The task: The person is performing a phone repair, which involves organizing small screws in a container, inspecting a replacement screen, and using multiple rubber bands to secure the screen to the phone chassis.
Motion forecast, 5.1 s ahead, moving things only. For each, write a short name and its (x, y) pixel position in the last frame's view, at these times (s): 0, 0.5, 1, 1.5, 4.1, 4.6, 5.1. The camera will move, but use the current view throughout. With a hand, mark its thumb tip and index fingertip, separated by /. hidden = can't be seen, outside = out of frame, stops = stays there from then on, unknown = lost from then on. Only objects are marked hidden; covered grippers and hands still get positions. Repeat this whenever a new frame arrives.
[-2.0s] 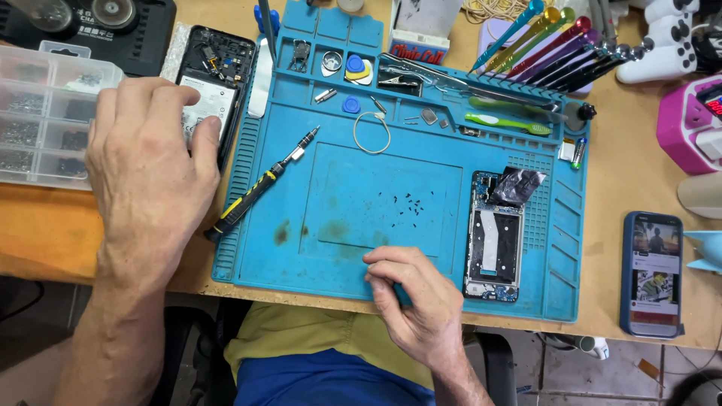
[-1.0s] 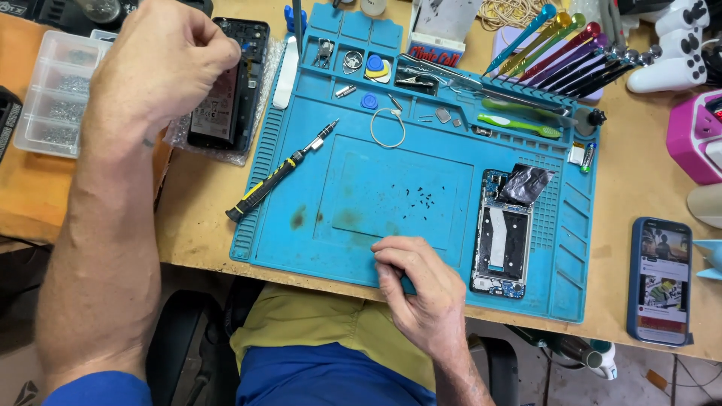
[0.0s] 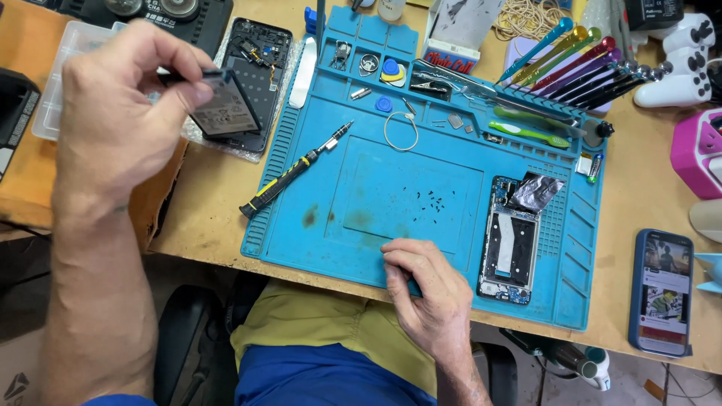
phone battery with white label: (222, 106) (237, 118) (254, 109) (262, 115) (239, 126) stops
large bunch of beige rubber bands: hidden hidden hidden hidden hidden (553, 10) (537, 9)
left hand: (201, 85)/(195, 74) (233, 78)/(254, 79) (271, 131)/(267, 87) (262, 128)/(272, 90) outside (501, 24)/(522, 17) outside
right hand: (389, 263)/(385, 261) (389, 264)/(385, 262) (388, 265)/(385, 262) (388, 265)/(385, 259) (605, 294)/(597, 291) (595, 284)/(581, 283) (593, 284)/(578, 280)

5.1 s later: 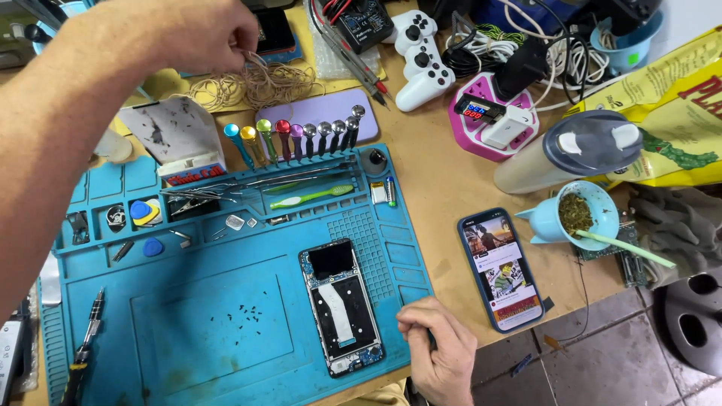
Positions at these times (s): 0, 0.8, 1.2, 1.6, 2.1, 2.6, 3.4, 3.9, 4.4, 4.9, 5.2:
large bunch of beige rubber bands: (257, 74) outside (145, 390) (152, 371) (140, 381) (140, 381) (144, 380) outside outside outside (141, 381)
left hand: (234, 61)/(236, 65) outside (102, 369)/(106, 345) outside outside outside outside outside outside outside outside
right hand: (414, 315)/(398, 319) (321, 388)/(297, 398) (210, 403)/(196, 387) (202, 394)/(200, 392) outside outside (174, 404)/(165, 387) (164, 399)/(184, 384) outside outside (174, 393)/(165, 386)

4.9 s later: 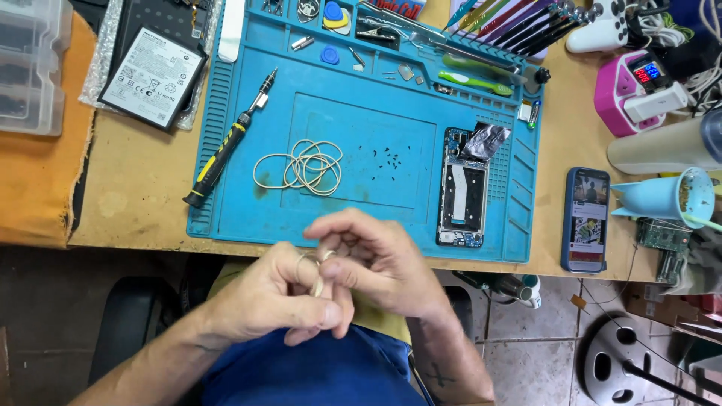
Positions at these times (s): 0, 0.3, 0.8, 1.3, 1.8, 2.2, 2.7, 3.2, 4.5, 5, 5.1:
large bunch of beige rubber bands: (308, 167) (305, 166) (301, 172) (278, 188) (231, 187) (203, 186) (221, 180) (218, 188) (361, 365) outside outside
left hand: (343, 312)/(297, 336) (235, 258)/(264, 256) (277, 221)/(278, 211) (309, 222)/(312, 191) (257, 191)/(266, 214) (243, 195)/(244, 208) (273, 203)/(273, 191) (245, 197)/(251, 214) (346, 392)/(327, 392) outside outside
right hand: (322, 267)/(310, 236) (314, 195)/(318, 182) (345, 186)/(346, 190) (330, 222)/(333, 219) (339, 188)/(339, 169) (316, 170)/(314, 166) (325, 203)/(315, 193) (288, 190)/(284, 169) (393, 371)/(384, 360) outside (427, 405)/outside

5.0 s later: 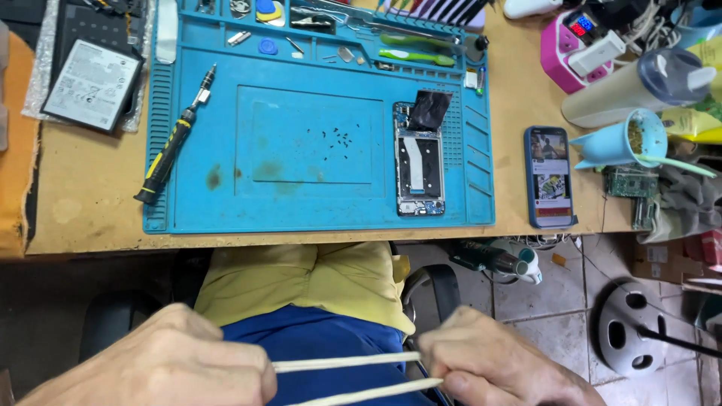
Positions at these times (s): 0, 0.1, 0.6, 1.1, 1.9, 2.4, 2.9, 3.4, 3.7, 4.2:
large bunch of beige rubber bands: (350, 378) (364, 361) (373, 349) (381, 338) (369, 355) (424, 339) (431, 346) (368, 234) (332, 178) (171, 163)
left hand: outside (352, 394)/(329, 382) (397, 393)/(333, 377) (371, 372)/(347, 373) (217, 383)/(175, 376) (411, 363)/(384, 367) (301, 351)/(259, 349) (352, 240)/(360, 237) (320, 182)/(322, 182) (151, 169)/(146, 157)
right hand: (445, 372)/(457, 385) (384, 360)/(404, 369) (450, 378)/(417, 387) (393, 356)/(417, 357) (478, 357)/(492, 372) (435, 338)/(417, 345) (460, 384)/(479, 396) (380, 260)/(364, 251) (362, 235)/(360, 185) (350, 219)/(345, 211)

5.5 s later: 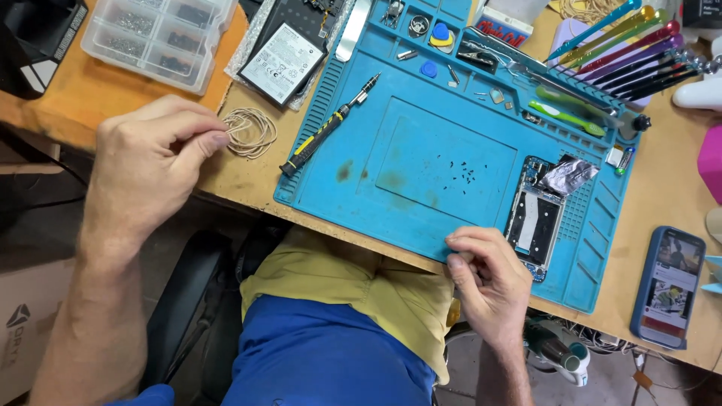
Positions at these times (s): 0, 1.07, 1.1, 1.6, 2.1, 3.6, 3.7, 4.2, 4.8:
small bunch of beige rubber bands: hidden hidden hidden outside outside (374, 198) (378, 189) (364, 166) (368, 173)
single beige rubber band: hidden hidden hidden hidden hidden hidden hidden (403, 189) (413, 227)
left hand: (227, 133)/(226, 131) outside outside outside outside (363, 184)/(363, 185) (365, 180)/(364, 181) (341, 163)/(341, 168) (343, 170)/(345, 173)

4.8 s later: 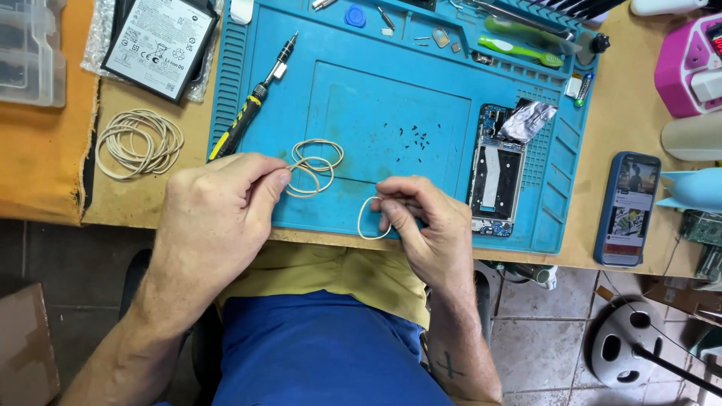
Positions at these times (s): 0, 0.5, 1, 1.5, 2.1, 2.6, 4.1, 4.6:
large bunch of beige rubber bands: (140, 143) (140, 143) (140, 143) (140, 143) (140, 143) hidden (162, 147) (167, 163)
small bunch of beige rubber bands: (312, 167) (316, 166) (324, 170) (319, 121) outside (284, 3) stops
left hand: (282, 172)/(286, 174) (291, 175)/(295, 180) (314, 167)/(295, 170) (304, 134)/(318, 115) outside outside (134, 121)/(111, 136) (179, 170)/(162, 180)
right hand: (388, 199)/(382, 192) (385, 204)/(381, 198) (387, 205)/(385, 200) (389, 208)/(387, 203) (389, 212)/(389, 205) (389, 213)/(387, 207) (358, 220)/(355, 221) (302, 246)/(300, 187)

